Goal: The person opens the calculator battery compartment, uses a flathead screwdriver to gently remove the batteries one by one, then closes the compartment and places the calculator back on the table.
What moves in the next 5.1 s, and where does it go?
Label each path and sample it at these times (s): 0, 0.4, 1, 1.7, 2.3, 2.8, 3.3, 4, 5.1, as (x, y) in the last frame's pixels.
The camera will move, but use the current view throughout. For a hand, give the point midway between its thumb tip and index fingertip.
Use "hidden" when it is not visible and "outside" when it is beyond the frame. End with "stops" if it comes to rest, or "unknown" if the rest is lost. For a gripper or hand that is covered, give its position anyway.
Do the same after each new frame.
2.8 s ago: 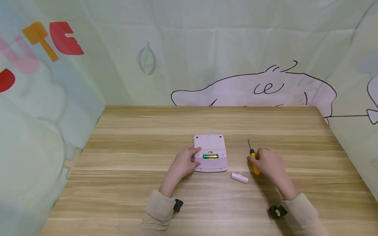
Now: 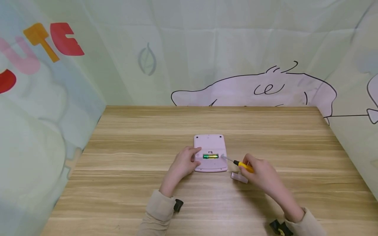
yellow-handled screwdriver: (240, 164) (237, 165) (235, 164) (233, 163) (232, 162) (231, 161) (232, 160) (236, 162) (237, 163)
right hand: (234, 167) (232, 167) (230, 166) (228, 165) (226, 163) (225, 164) (226, 163) (230, 166) (232, 167)

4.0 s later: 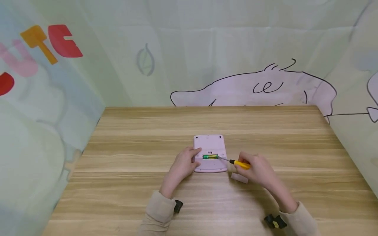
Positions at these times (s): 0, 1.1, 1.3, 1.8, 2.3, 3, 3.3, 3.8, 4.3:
yellow-handled screwdriver: (236, 163) (237, 163) (237, 164) (238, 163) (241, 159) (249, 157) (252, 157) (258, 158) (261, 158)
right hand: (230, 166) (231, 167) (231, 167) (231, 166) (234, 161) (241, 160) (244, 160) (249, 160) (253, 161)

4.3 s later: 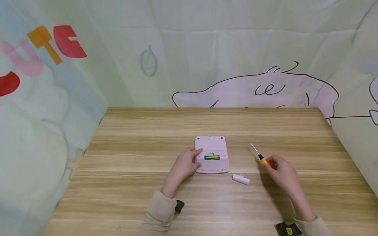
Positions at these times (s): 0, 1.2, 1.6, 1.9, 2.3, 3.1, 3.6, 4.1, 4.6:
right hand: (255, 163) (257, 165) (257, 165) (257, 165) (257, 166) (259, 162) (258, 159) (253, 157) (248, 157)

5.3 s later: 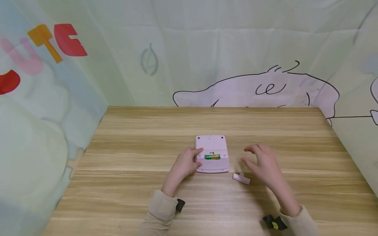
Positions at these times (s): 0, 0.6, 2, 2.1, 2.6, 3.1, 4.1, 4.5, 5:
right hand: (236, 154) (227, 155) (210, 157) (209, 157) (206, 157) stops

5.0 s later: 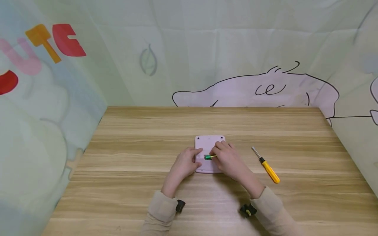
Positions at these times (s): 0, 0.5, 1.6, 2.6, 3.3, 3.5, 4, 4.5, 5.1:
green and gold battery: (212, 157) (213, 157) (220, 156) (232, 158) (241, 160) (243, 160) (244, 161) stops
right hand: (204, 156) (205, 156) (211, 156) (224, 158) (233, 160) (235, 161) stops

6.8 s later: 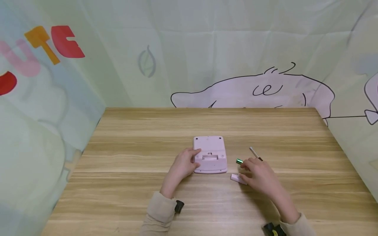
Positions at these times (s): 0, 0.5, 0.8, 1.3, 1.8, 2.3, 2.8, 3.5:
pale pink battery cover: (239, 179) (239, 179) (238, 178) (237, 178) (236, 178) (236, 178) (235, 176) (232, 171)

